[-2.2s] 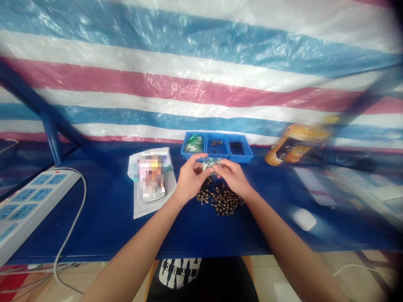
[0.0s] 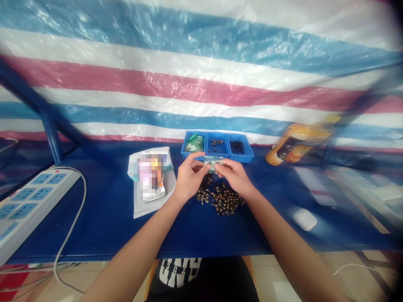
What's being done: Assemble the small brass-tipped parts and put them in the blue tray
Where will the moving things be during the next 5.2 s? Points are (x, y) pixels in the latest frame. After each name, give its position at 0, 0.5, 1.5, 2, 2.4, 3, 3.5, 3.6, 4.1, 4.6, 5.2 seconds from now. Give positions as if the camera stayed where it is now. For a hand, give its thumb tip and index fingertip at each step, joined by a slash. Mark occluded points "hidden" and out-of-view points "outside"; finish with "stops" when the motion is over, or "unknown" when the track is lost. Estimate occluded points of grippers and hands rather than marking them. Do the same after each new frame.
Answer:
small clear plastic bag with green contents: (211, 163) (197, 132) (195, 142) stops
left hand: (211, 165)/(206, 155) (195, 130)/(188, 126) (211, 151)/(211, 151) (211, 169)/(213, 167) (213, 171)/(215, 171) (213, 171)/(215, 170) (211, 169)/(214, 168) (211, 169)/(214, 168) (217, 171)/(220, 166) (213, 167)/(213, 165) (215, 169)/(215, 168)
right hand: (216, 166)/(217, 171) (222, 158)/(218, 161) (210, 179)/(209, 169) (215, 174)/(209, 175) (216, 172)/(214, 172) (217, 172)/(215, 175) (218, 170)/(215, 172) (219, 168)/(215, 170) (217, 165)/(218, 167) (215, 167)/(212, 165) (216, 167)/(213, 168)

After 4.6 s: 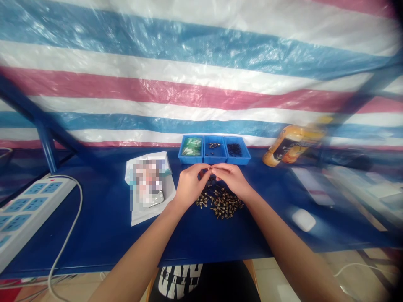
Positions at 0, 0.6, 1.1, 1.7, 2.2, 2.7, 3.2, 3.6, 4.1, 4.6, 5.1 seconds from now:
left hand: (211, 171)/(211, 169) (213, 173)/(212, 172) (209, 169)/(209, 169) (202, 171)/(204, 168) (204, 172)/(206, 170) (204, 173)/(206, 171) (204, 173)/(206, 171) (204, 173)/(206, 170) (204, 174)/(207, 171) (205, 172)/(208, 171) (210, 171)/(214, 170)
right hand: (213, 171)/(209, 169) (214, 171)/(211, 172) (217, 165)/(217, 170) (215, 179)/(213, 179) (214, 179)/(212, 179) (215, 179)/(214, 181) (214, 179)/(214, 181) (215, 177)/(216, 181) (217, 177)/(218, 181) (217, 176)/(215, 177) (214, 175)/(212, 174)

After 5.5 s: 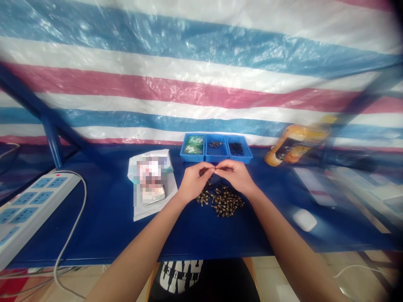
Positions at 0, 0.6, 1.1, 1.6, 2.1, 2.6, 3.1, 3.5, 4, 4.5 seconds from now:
left hand: (214, 170)/(216, 170) (211, 168)/(212, 167) (211, 168)/(211, 167) (211, 168)/(211, 167) (212, 169)/(213, 168) (214, 169)/(214, 166) (208, 164)/(209, 165) (204, 167)/(207, 165) (207, 168)/(210, 166) (217, 173)/(219, 169)
right hand: (215, 171)/(216, 169) (221, 163)/(221, 160) (224, 158)/(225, 171) (236, 152)/(235, 160) (217, 166)/(216, 170) (216, 166)/(219, 176) (227, 159)/(227, 161) (223, 177)/(215, 178) (225, 167)/(218, 166) (219, 165)/(219, 171)

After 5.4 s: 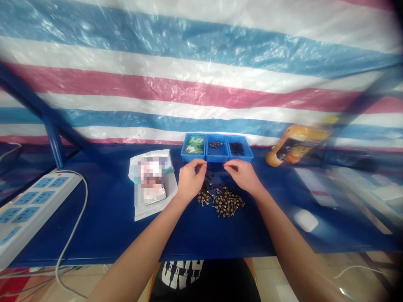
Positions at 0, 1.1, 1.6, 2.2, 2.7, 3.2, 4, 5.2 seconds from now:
left hand: (205, 165)/(207, 165) (206, 167)/(209, 167) (207, 167)/(210, 167) (207, 167)/(209, 167) (207, 167)/(209, 167) (207, 168)/(210, 167) (207, 168)/(210, 167) (214, 172)/(210, 166)

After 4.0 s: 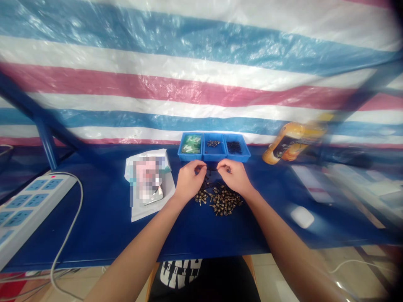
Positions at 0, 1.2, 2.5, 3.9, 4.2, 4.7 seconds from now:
left hand: (204, 167)/(208, 166) (211, 172)/(208, 165) (205, 167)/(209, 165) (207, 170)/(210, 167) (202, 171)/(206, 166) (204, 174)/(209, 171)

